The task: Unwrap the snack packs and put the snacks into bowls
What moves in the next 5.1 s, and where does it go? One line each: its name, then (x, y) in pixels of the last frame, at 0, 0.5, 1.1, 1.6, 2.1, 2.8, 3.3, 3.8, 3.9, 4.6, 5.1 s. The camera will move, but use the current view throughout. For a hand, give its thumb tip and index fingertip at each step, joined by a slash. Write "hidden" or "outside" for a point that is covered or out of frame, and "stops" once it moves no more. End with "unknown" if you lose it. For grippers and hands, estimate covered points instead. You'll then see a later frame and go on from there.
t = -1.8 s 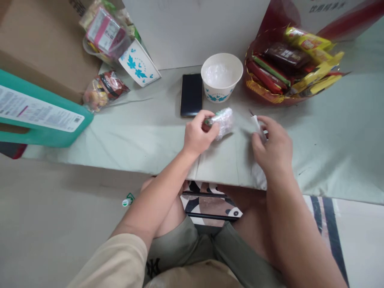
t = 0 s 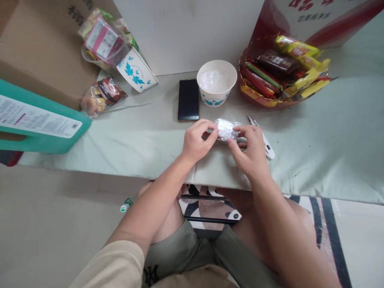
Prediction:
clear plastic wrap: (226, 130) (228, 137) (230, 135) (231, 134) (233, 134) (227, 139) (219, 128) (223, 131) stops
bunch of green-edged cracker packets: (226, 130) (226, 140) (224, 135) (226, 134) (223, 134) (221, 138) (221, 129) (224, 132) stops
left hand: (217, 128)/(217, 132) (230, 141)/(225, 130) (228, 142)/(221, 129) (221, 140)/(220, 134) (214, 131)/(214, 135) (222, 135)/(223, 131) (188, 116)/(186, 123) (203, 129)/(208, 116) (201, 127)/(206, 116) (205, 124)/(204, 125) (191, 123)/(189, 122)
right hand: (229, 140)/(231, 130) (234, 138)/(233, 139) (241, 144)/(241, 138) (243, 144)/(243, 138) (247, 138)/(253, 136) (241, 142)/(238, 136) (257, 141)/(257, 130) (240, 139)/(244, 124) (244, 138)/(245, 127) (244, 139)/(240, 132) (256, 132)/(254, 129)

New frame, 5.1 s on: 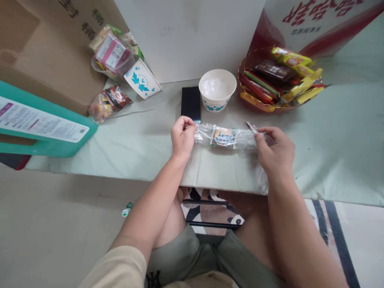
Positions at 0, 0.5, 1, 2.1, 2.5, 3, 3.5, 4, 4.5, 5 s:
clear plastic wrap: (226, 137) (229, 136) (229, 142) (232, 141) (237, 133) (238, 132) (230, 136) (223, 138) (224, 135) (229, 132)
bunch of green-edged cracker packets: (224, 138) (221, 137) (222, 143) (221, 141) (221, 139) (222, 140) (222, 147) (223, 153) (225, 149) (227, 140)
left hand: (194, 127)/(191, 127) (197, 132)/(203, 123) (193, 133)/(200, 130) (206, 131)/(206, 135) (217, 140)/(209, 136) (210, 130)/(212, 135) (212, 131)/(211, 136) (208, 131)/(207, 135) (215, 139)/(211, 138) (213, 132)/(212, 137)
right hand: (256, 135)/(255, 133) (259, 137)/(257, 125) (263, 136)/(264, 126) (253, 142)/(249, 132) (228, 147)/(223, 139) (228, 150)/(220, 140) (216, 153)/(218, 144) (220, 156)/(218, 145) (231, 154)/(220, 143) (215, 156)/(210, 148)

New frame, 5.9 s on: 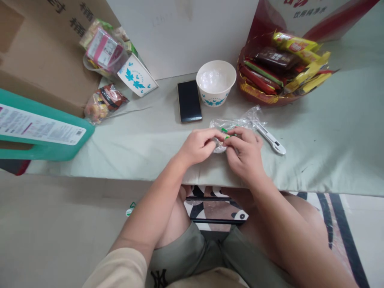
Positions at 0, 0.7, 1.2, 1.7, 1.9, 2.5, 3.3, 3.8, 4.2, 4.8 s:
clear plastic wrap: (232, 126) (233, 129) (229, 133) (226, 135) (225, 135) (227, 135) (223, 149) (221, 151) (222, 148) (218, 140)
bunch of green-edged cracker packets: (226, 138) (226, 140) (227, 141) (226, 142) (225, 142) (231, 142) (227, 150) (227, 154) (227, 154) (222, 148)
left hand: (212, 142)/(222, 144) (224, 142)/(217, 148) (214, 137)/(208, 146) (224, 133)/(207, 144) (216, 122)/(199, 140) (191, 117)/(184, 132) (197, 135)/(183, 154) (230, 142)/(224, 132) (231, 138)/(225, 129) (195, 111)/(198, 119)
right hand: (229, 145)/(222, 148) (233, 146)/(228, 148) (237, 147)/(230, 149) (225, 148)/(224, 150) (232, 143)/(231, 147) (247, 140)/(244, 147) (253, 142)/(253, 153) (238, 142)/(237, 124) (238, 140)/(230, 130) (243, 138)/(241, 127)

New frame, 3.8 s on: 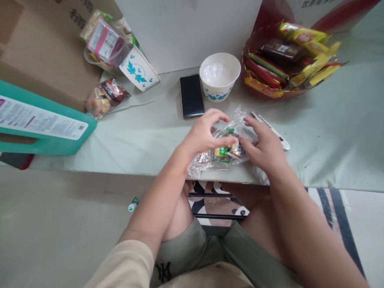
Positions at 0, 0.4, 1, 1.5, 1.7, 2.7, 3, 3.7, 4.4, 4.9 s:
clear plastic wrap: (223, 146) (224, 143) (220, 134) (215, 127) (217, 132) (217, 133) (217, 125) (215, 126) (215, 124) (211, 125)
bunch of green-edged cracker packets: (229, 150) (229, 150) (224, 142) (219, 135) (218, 136) (248, 122) (251, 123) (327, 62) (267, 59) (265, 59)
left hand: (232, 136)/(226, 126) (234, 132)/(228, 123) (197, 105)/(200, 113) (184, 103)/(186, 111) (198, 115)/(195, 120) (217, 116)/(214, 123) (218, 110)/(212, 120) (199, 117)/(194, 120) (203, 117)/(200, 120) (200, 114)/(197, 118)
right hand: (240, 137)/(240, 119) (240, 135)/(232, 125) (246, 132)/(243, 122) (256, 131)/(258, 121) (260, 132)/(249, 128) (246, 122)/(236, 117) (252, 121)/(245, 120) (317, 72)/(325, 62) (267, 74)/(265, 54) (262, 68)/(267, 60)

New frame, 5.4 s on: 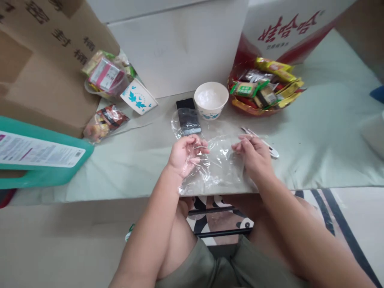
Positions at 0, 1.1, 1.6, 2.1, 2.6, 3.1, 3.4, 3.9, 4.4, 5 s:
clear plastic wrap: (213, 156) (216, 150) (211, 153) (204, 154) (210, 148) (211, 156) (210, 151) (214, 149) (217, 155) (215, 150)
left hand: (196, 139)/(195, 143) (192, 139)/(184, 132) (186, 163)/(191, 165) (176, 162)/(175, 164) (173, 143)/(167, 145) (177, 145)/(176, 149) (170, 142)/(172, 144) (180, 142)/(179, 142) (205, 168)/(202, 149) (189, 151)/(195, 143)
right hand: (243, 139)/(244, 135) (221, 162)/(221, 167) (219, 171)/(219, 166) (248, 158)/(258, 168) (251, 147)/(251, 150) (243, 145)/(241, 150) (247, 138)/(244, 138) (222, 164)/(217, 157) (212, 189)/(207, 169) (220, 174)/(221, 179)

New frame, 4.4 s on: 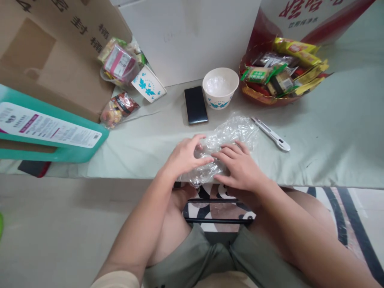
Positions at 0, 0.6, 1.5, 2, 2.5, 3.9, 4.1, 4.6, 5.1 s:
clear plastic wrap: (221, 144) (218, 137) (217, 135) (216, 134) (220, 141) (219, 143) (221, 146) stops
left hand: (208, 156)/(206, 138) (192, 136)/(199, 130) (204, 135)/(201, 131) (210, 149)/(212, 149) (209, 144)/(209, 141) (223, 148)/(221, 143) (224, 150)/(221, 147) (221, 142)/(220, 143) (220, 140)/(219, 142)
right hand: (213, 176)/(210, 157) (221, 161)/(221, 166) (215, 161)/(212, 148) (225, 153)/(222, 149) (229, 148)/(231, 139) (230, 144)/(228, 146) (226, 146)/(227, 145) (226, 145)/(229, 148) (226, 149)/(225, 148)

